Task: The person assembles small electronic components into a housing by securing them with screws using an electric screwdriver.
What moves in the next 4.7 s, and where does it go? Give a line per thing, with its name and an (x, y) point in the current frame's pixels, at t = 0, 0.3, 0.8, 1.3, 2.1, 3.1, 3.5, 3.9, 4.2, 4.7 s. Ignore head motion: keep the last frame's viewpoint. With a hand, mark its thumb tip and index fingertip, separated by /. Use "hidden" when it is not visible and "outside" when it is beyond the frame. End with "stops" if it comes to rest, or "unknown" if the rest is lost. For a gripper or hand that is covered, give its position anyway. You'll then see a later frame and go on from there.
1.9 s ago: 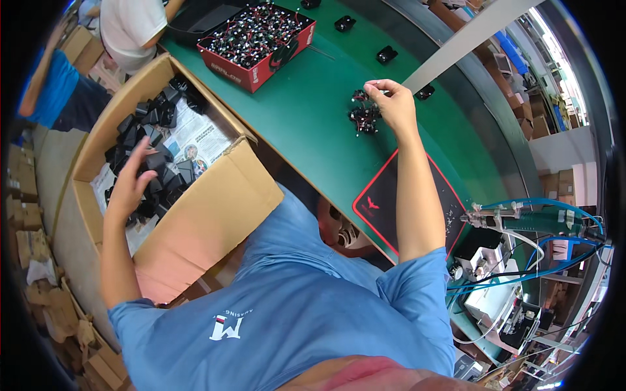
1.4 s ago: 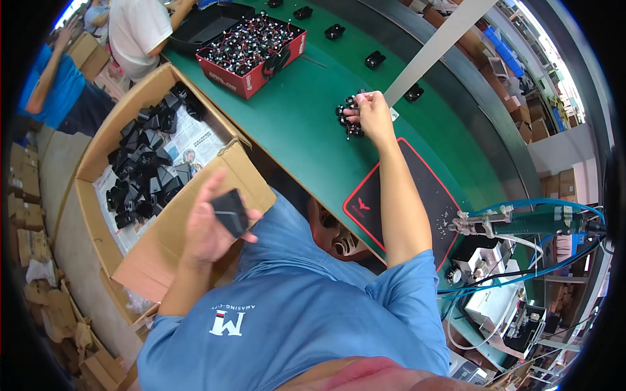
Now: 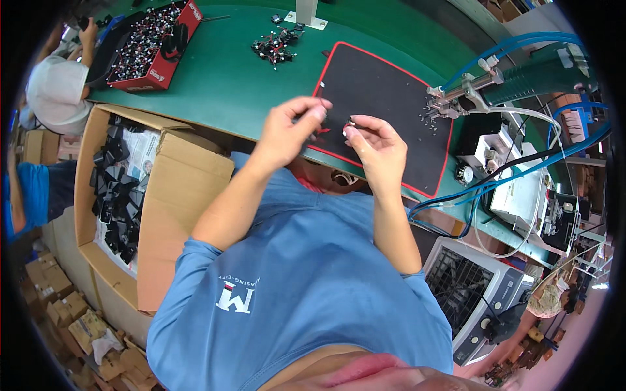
green electric screwdriver: (518, 83) (518, 83) (518, 83) (518, 83) (518, 83) (518, 83) (493, 98) (463, 108) stops
black plastic housing: (307, 127) (330, 122) (364, 115) (358, 123) (365, 136) stops
small wired electronic component: (349, 127) (384, 156) (383, 155) (388, 160) (367, 142) (363, 137) (363, 139) (361, 139) hidden hidden
left hand: (322, 110)/(328, 108) (276, 65)/(262, 52) (378, 117)/(365, 88) (343, 146)/(379, 108) (359, 160)/(382, 119) (361, 157)/(365, 126) (365, 158)/(363, 135) stops
right hand: (348, 131)/(354, 120) (380, 155)/(388, 148) (373, 156)/(387, 151) (381, 156)/(387, 154) (369, 150)/(372, 144) (506, 100)/(550, 111) (582, 100)/(536, 42) (556, 113)/(482, 50) (560, 136)/(478, 55) (540, 139)/(471, 63)

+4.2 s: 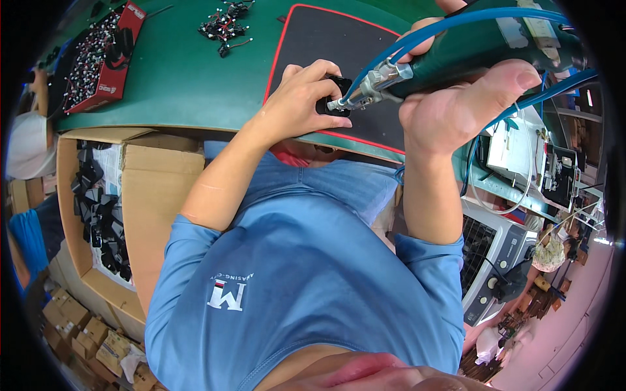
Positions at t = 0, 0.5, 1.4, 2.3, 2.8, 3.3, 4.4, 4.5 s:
green electric screwdriver: (450, 59) (452, 59) (447, 46) (547, 80) (508, 85) (521, 87) stops
black plastic housing: (335, 97) (336, 97) (337, 104) (341, 87) outside outside stops
small wired electronic component: hidden hidden (338, 109) (340, 93) hidden hidden hidden hidden
left hand: (344, 126)/(333, 100) (346, 125)/(335, 101) (344, 132)/(344, 87) (349, 116)/(354, 63) outside (159, 93)/(171, 43) (106, 163)/(92, 167) (95, 161)/(81, 158)
right hand: (575, 99)/outside (551, 99)/(453, 6) (558, 86)/outside unknown

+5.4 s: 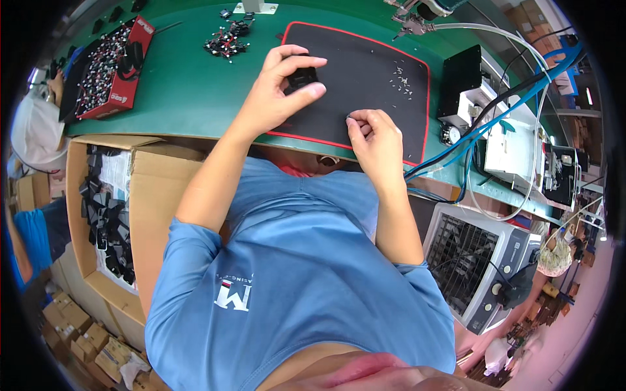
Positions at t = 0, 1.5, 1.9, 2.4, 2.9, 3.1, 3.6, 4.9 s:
green electric screwdriver: (442, 6) (442, 6) (442, 6) (484, 50) (425, 58) (424, 60) (428, 53) (399, 39)
black plastic housing: (301, 78) (328, 111) (328, 113) (329, 106) (328, 106) (329, 107) (329, 106) (328, 112)
small wired electronic component: (352, 119) (327, 114) (327, 117) (329, 112) (328, 115) hidden hidden (329, 117)
left hand: (315, 91)/(320, 63) (326, 129)/(348, 90) (327, 127)/(346, 94) (335, 130)/(329, 103) (338, 132)/(329, 108) (338, 133)/(330, 109) (335, 133)/(331, 105) (335, 134)/(334, 94)
right hand: (350, 124)/(355, 114) (333, 121)/(335, 114) (333, 120)/(335, 115) (540, 41)/(520, 19) (522, 53)/(417, 1) (505, 73)/(407, 10) (501, 57)/(404, 5) (470, 48)/outside

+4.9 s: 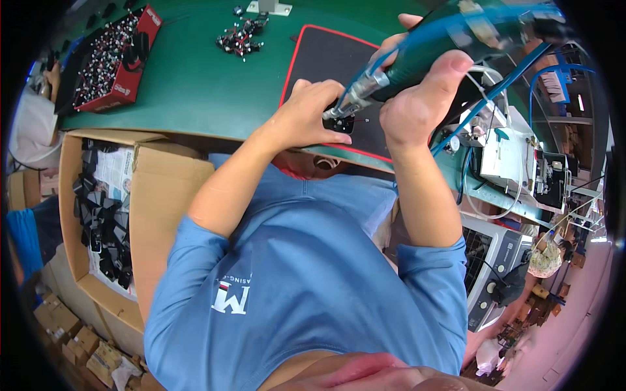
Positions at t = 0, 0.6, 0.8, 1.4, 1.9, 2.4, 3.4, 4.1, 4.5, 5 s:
green electric screwdriver: (423, 57) (495, 87) (510, 85) (489, 17) stops
black plastic housing: (339, 118) outside outside outside outside outside hidden hidden hidden hidden
black plastic housing: hidden hidden hidden hidden hidden (102, 134) (355, 52) (326, 86) (320, 90) (339, 113)
small wired electronic component: hidden hidden hidden hidden (244, 32) (289, 63) (349, 117) (347, 122) (345, 120) (341, 118)
left hand: (345, 141)/(346, 101) (334, 7)/outside (328, 8)/outside (87, 165)/(80, 126) (112, 205)/(105, 191) (106, 130)/(100, 136) (367, 65)/(362, 32) (336, 108)/(329, 65) (332, 113)/(325, 67) (336, 134)/(352, 88)
right hand: (494, 79)/(415, 19) (479, 93)/(494, 74) (493, 111)/(524, 82) (256, 63)/(255, 48) (247, 41)/(252, 34) (286, 63)/(293, 61) (350, 121)/(347, 111) (343, 123)/(349, 116) (347, 126)/(349, 122) (345, 127)/(351, 121)

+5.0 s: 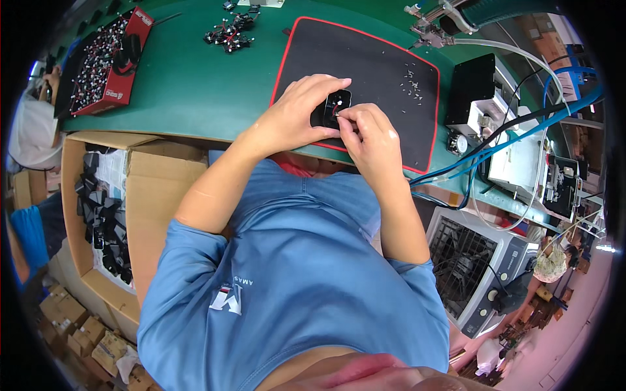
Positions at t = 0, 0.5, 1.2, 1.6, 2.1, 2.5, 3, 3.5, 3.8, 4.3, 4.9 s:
green electric screwdriver: (479, 14) (479, 14) (479, 14) (470, 14) (454, 71) (451, 79) (456, 73) (439, 68) (432, 67) (494, 49) (518, 7)
black plastic housing: (335, 109) (333, 107) (335, 112) (331, 109) (334, 110) (335, 112) (331, 111) (335, 116) (333, 118) (332, 107) (345, 9)
left hand: (333, 130)/(347, 82) (331, 134)/(347, 86) (332, 134)/(341, 100) (333, 135)/(330, 110) (338, 137)/(330, 116) (341, 140)/(331, 119) (337, 138)/(331, 113) (340, 143)/(345, 95) (339, 143)/(345, 96) (339, 130)/(343, 83) (348, 23)/outside

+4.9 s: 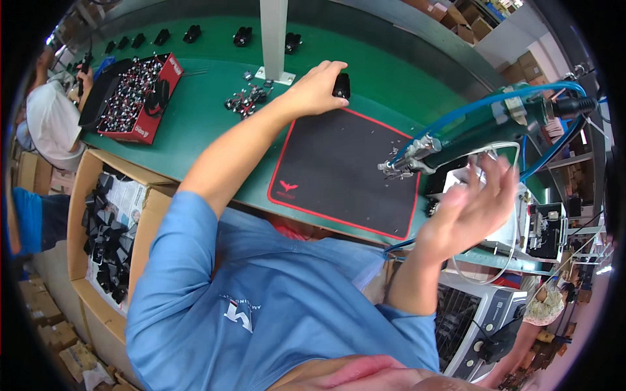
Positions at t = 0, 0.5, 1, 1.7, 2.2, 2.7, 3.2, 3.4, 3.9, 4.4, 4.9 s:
black plastic housing: (341, 86) (338, 61) (329, 57) (329, 57) (329, 57) hidden hidden hidden hidden hidden hidden
black plastic housing: hidden hidden hidden (130, 165) (101, 182) (281, 177) (318, 155) (321, 163) (329, 174) (331, 177) (330, 180)
small wired electronic component: hidden hidden hidden (283, 116) (299, 151) (347, 194) (350, 196) (348, 196) (348, 193) (332, 186) (329, 186)
left hand: (343, 100)/(341, 64) (328, 73)/(344, 54) (114, 191)/(118, 172) (137, 174)/(117, 161) (114, 191)/(97, 172) (291, 200)/(284, 141) (327, 178)/(323, 134) (330, 184)/(328, 140) (328, 195)/(337, 151) (327, 197)/(340, 159) (328, 196)/(340, 163)
right hand: (452, 190)/(492, 158) (331, 238)/(335, 218) (263, 123)/(260, 106) (275, 123)/(276, 105) (295, 157)/(297, 146) (350, 205)/(372, 194) (348, 202)/(351, 191) (349, 201)/(353, 192) (352, 200)/(351, 191) (335, 191)/(336, 183) (333, 191)/(336, 184)

